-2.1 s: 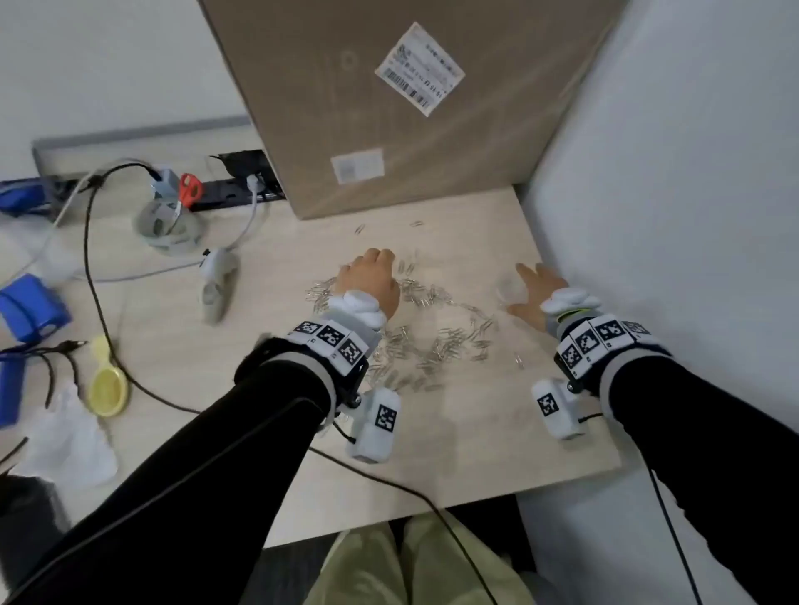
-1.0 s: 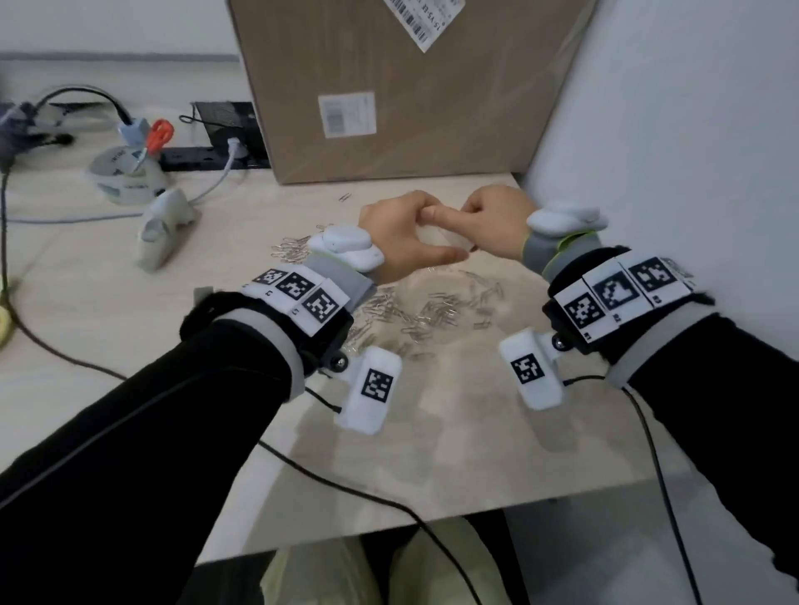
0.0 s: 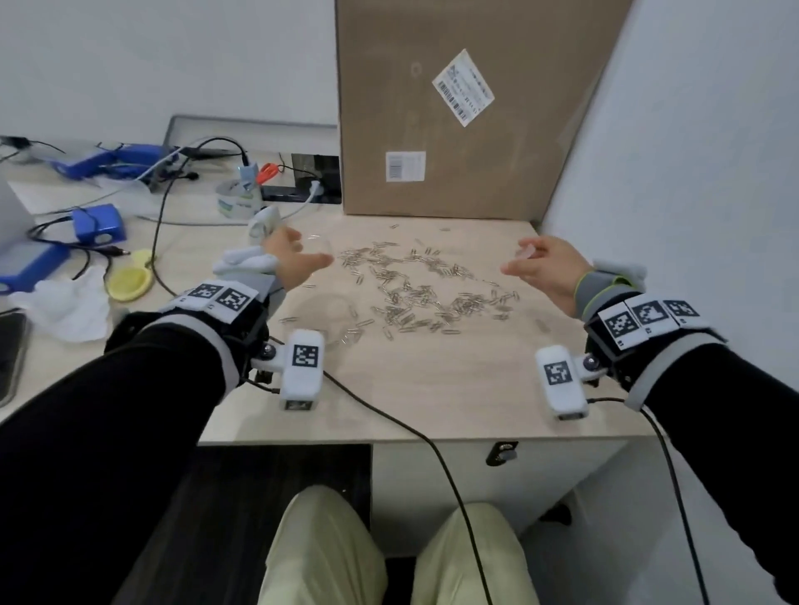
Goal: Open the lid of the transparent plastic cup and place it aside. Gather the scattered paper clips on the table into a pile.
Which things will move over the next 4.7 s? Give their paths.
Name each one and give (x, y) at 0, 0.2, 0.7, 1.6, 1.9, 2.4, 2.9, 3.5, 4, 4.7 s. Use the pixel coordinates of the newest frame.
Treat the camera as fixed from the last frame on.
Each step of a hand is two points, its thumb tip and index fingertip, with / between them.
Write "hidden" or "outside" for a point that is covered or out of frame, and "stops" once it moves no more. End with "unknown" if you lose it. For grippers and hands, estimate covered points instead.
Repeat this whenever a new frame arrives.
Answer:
transparent plastic cup: (312, 250) (287, 253) (261, 264) (261, 272) stops
round transparent lid: (527, 253) (541, 276) (546, 296) hidden hidden hidden hidden hidden hidden hidden
left hand: (336, 255)/(300, 236) (306, 260)/(268, 241) (278, 261)/(233, 256) (256, 312)/(249, 323) (323, 309)/(315, 315) (381, 296)/(389, 309) (403, 332)/(402, 342) (352, 274)/(325, 277) (394, 266)/(380, 263) (400, 267)/(391, 278)
right hand: (497, 270)/(515, 246) (514, 292)/(533, 269) (524, 309)/(543, 286) (540, 321)/(542, 325) (511, 325)/(515, 318) (461, 302)/(449, 301) (418, 327)/(416, 336) (474, 302)/(484, 286) (463, 277)/(445, 274) (457, 281)/(462, 279)

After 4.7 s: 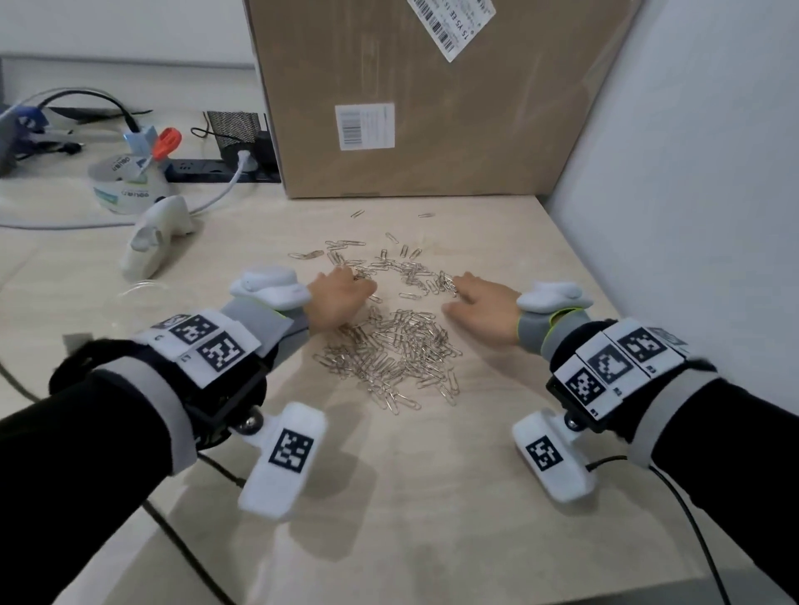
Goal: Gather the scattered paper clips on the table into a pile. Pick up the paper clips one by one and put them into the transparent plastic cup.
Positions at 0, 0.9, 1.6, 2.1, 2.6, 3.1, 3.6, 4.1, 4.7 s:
transparent plastic cup: (149, 303) (149, 303) (149, 303) (149, 303) (149, 303) (149, 303) (157, 296) (165, 289) (372, 279)
pile of metal paper clips: (393, 334) (387, 340) (388, 359) (393, 347) (396, 338) (398, 343) (385, 342) (385, 342) (395, 350)
left hand: (364, 286)/(352, 300) (365, 270)/(363, 275) (380, 212)/(379, 214) (390, 283)/(404, 272) (343, 257)/(332, 248) (371, 294)/(368, 292) (232, 287)/(193, 251) (207, 297)/(143, 288) (393, 297)/(358, 260)
right hand: (446, 302)/(453, 293) (393, 278)/(395, 271) (411, 231)/(412, 216) (414, 294)/(389, 290) (451, 292)/(454, 294) (433, 321)/(415, 298) (454, 309)/(439, 299) (424, 325)/(428, 301) (404, 332)/(410, 312)

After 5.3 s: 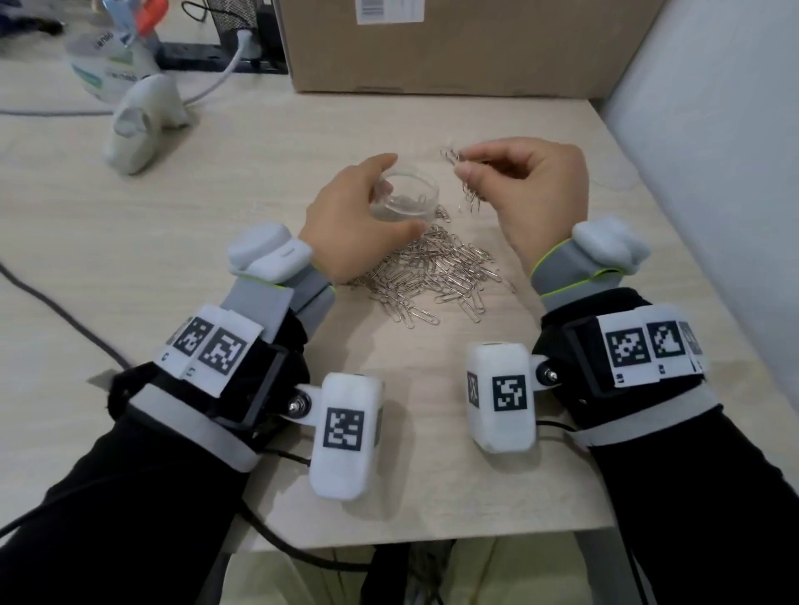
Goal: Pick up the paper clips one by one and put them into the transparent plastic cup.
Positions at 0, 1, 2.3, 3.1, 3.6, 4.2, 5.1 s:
transparent plastic cup: (404, 200) (380, 179) (372, 179) (381, 185) (418, 210) (350, 166) (422, 205)
pile of metal paper clips: (428, 268) (417, 264) (421, 260) (430, 271) (430, 271) (390, 260) (437, 273)
left hand: (436, 222)/(400, 157) (411, 197)/(368, 151) (409, 191)/(355, 146) (411, 202)/(366, 152) (458, 230)/(427, 172) (380, 176)/(329, 137) (455, 232)/(425, 172)
right hand: (454, 164)/(456, 152) (406, 222)/(425, 195) (425, 193)/(427, 178) (438, 190)/(436, 183) (427, 172)/(420, 157) (382, 250)/(380, 217) (438, 168)/(439, 156)

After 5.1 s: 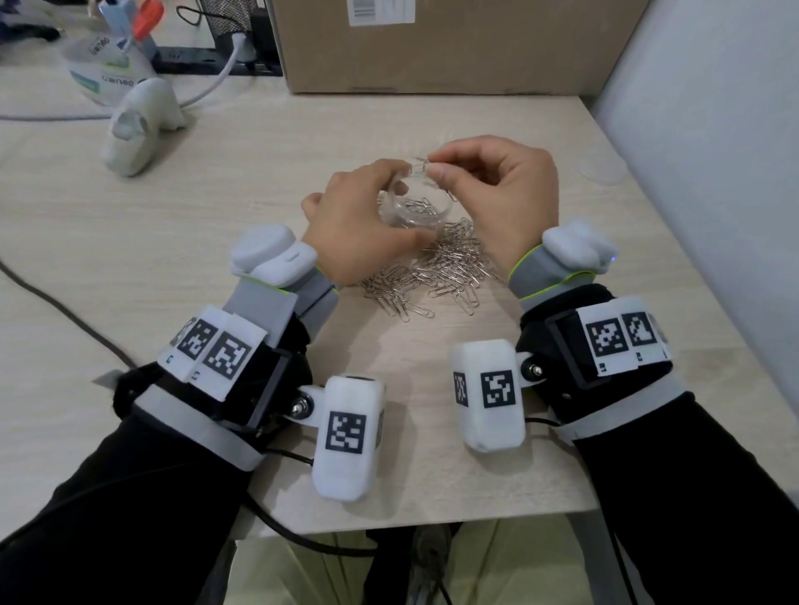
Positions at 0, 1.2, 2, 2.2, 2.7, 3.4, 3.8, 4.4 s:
transparent plastic cup: (415, 201) (343, 175) (395, 201) (321, 169) (301, 177) (277, 187) (277, 187) (284, 179)
pile of metal paper clips: (431, 268) (396, 261) (421, 260) (421, 260) (421, 260) (418, 260) (418, 266) (406, 262)
left hand: (447, 227)/(418, 170) (372, 196)/(326, 151) (419, 223)/(389, 166) (352, 184)/(304, 143) (331, 140)/(302, 101) (396, 165)/(410, 168) (408, 173)/(429, 202) (315, 184)/(258, 143)
right hand: (429, 165)/(430, 153) (393, 214)/(388, 206) (418, 157)/(410, 150) (486, 134)/(467, 164) (512, 178)/(483, 198) (458, 187)/(441, 186) (454, 199)/(424, 203) (415, 262)/(431, 219)

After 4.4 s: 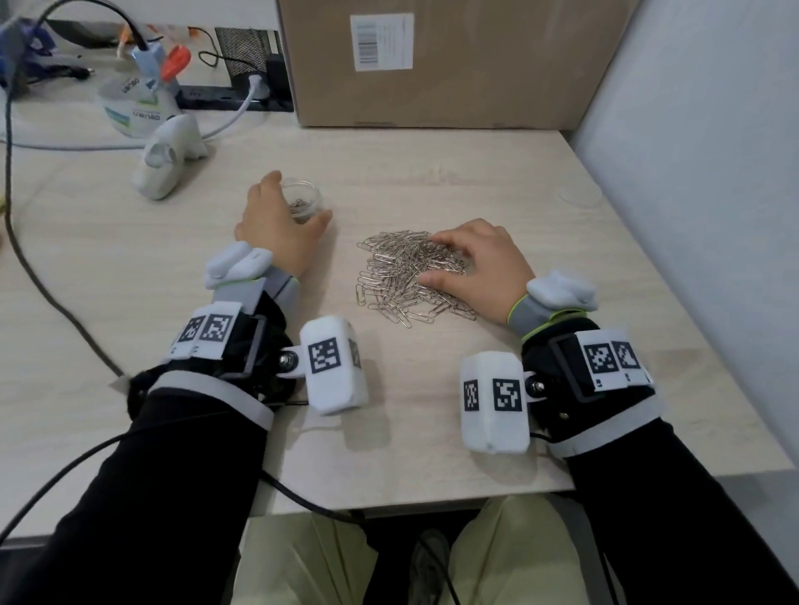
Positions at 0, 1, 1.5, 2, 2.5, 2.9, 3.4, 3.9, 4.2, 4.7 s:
transparent plastic cup: (298, 202) (434, 247) (422, 235) (378, 209) (405, 229) (429, 243) (390, 214) (386, 216) (389, 215) (393, 215)
pile of metal paper clips: (408, 273) (441, 292) (441, 292) (408, 278) (440, 294) (440, 294) (432, 283) (425, 278) (424, 278) (414, 277)
left hand: (325, 206)/(275, 170) (467, 274)/(427, 181) (455, 259)/(402, 171) (402, 217)/(353, 162) (438, 244)/(390, 169) (464, 267)/(415, 171) (416, 227)/(357, 158) (413, 225)/(355, 162) (417, 225)/(358, 161) (420, 228)/(365, 165)
right hand: (416, 274)/(429, 237) (452, 201)/(457, 188) (439, 207)/(427, 200) (405, 271)/(406, 252) (448, 205)/(450, 197) (427, 214)/(423, 198) (482, 221)/(494, 289) (506, 214)/(504, 233) (466, 229)/(457, 248) (421, 286)/(434, 255)

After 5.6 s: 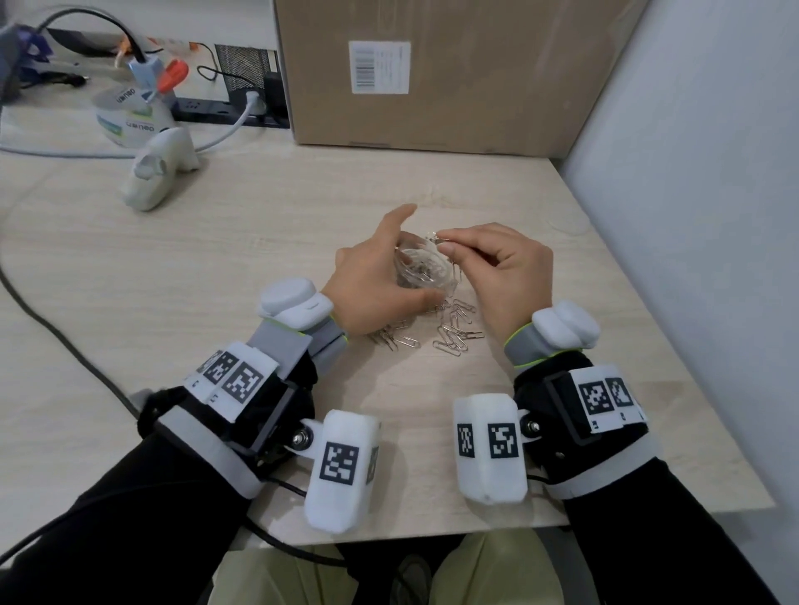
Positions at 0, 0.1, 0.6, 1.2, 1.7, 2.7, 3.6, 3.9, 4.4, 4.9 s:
transparent plastic cup: (424, 268) (429, 273) (415, 262) (374, 234) (378, 238) (376, 231) (280, 236) stops
pile of metal paper clips: (437, 323) (437, 323) (437, 323) (399, 302) (416, 304) (425, 301) (428, 312) (407, 307) (417, 279) (412, 292)
left hand: (449, 294)/(415, 205) (456, 304)/(425, 209) (446, 283)/(405, 197) (406, 244)/(347, 185) (408, 249)/(352, 187) (408, 242)/(361, 182) (419, 238)/(429, 244) (376, 212)/(401, 247) (394, 289)/(409, 335) (382, 220)/(396, 235)
right hand: (443, 242)/(441, 231) (436, 250)/(431, 239) (442, 236)/(422, 239) (397, 295)/(400, 278) (422, 262)/(425, 256) (494, 215)/(452, 218) (441, 253)/(426, 250) (486, 237)/(444, 260) (415, 283)/(413, 340) (465, 241)/(454, 256)

